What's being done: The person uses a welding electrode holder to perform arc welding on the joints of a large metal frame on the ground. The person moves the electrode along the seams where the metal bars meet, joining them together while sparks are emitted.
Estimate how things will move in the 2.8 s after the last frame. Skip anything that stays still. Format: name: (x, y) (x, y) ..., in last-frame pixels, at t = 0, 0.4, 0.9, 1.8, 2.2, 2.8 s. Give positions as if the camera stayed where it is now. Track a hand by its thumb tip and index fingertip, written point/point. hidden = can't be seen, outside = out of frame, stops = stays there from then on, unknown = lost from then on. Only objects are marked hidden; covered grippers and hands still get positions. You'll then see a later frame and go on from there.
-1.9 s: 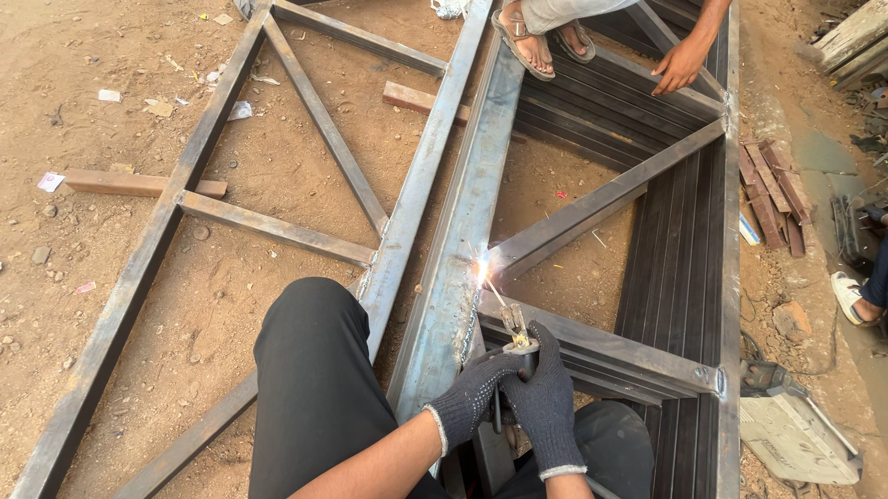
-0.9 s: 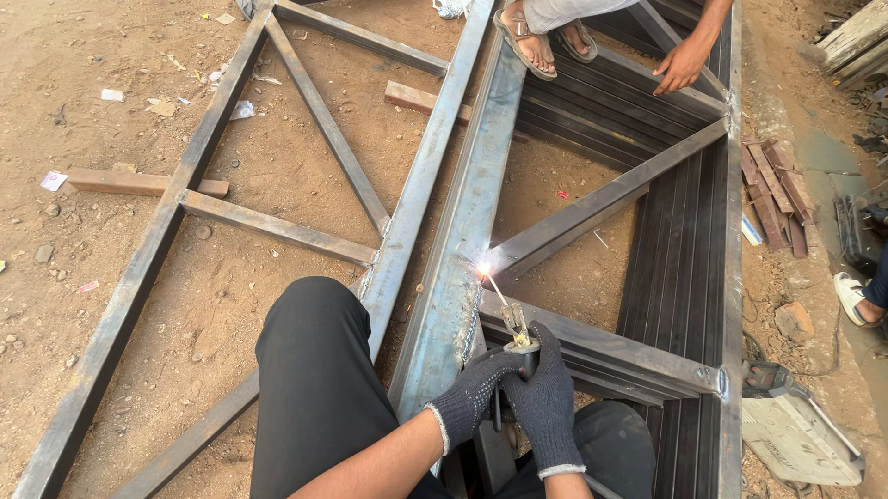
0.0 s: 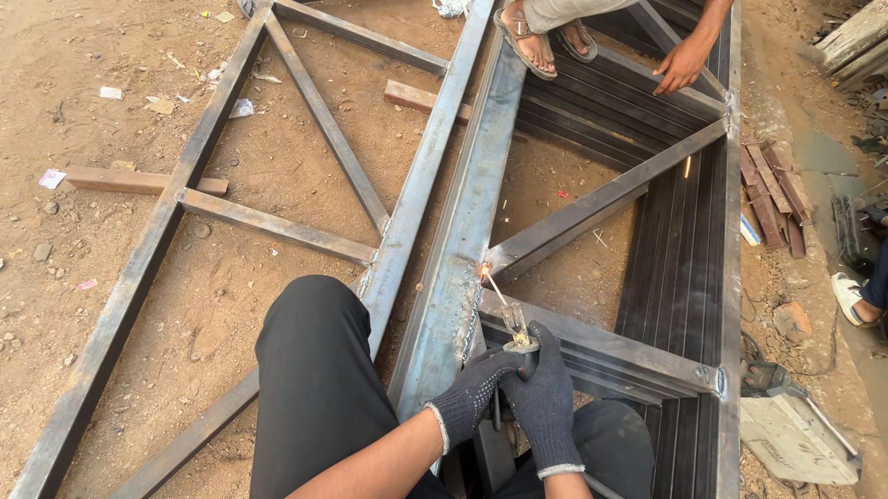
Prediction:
left hand: (522, 363)/(524, 371) (518, 359)/(524, 366) (522, 359)/(524, 366) (527, 356)/(536, 353) (519, 358)/(523, 371) (518, 358)/(524, 362)

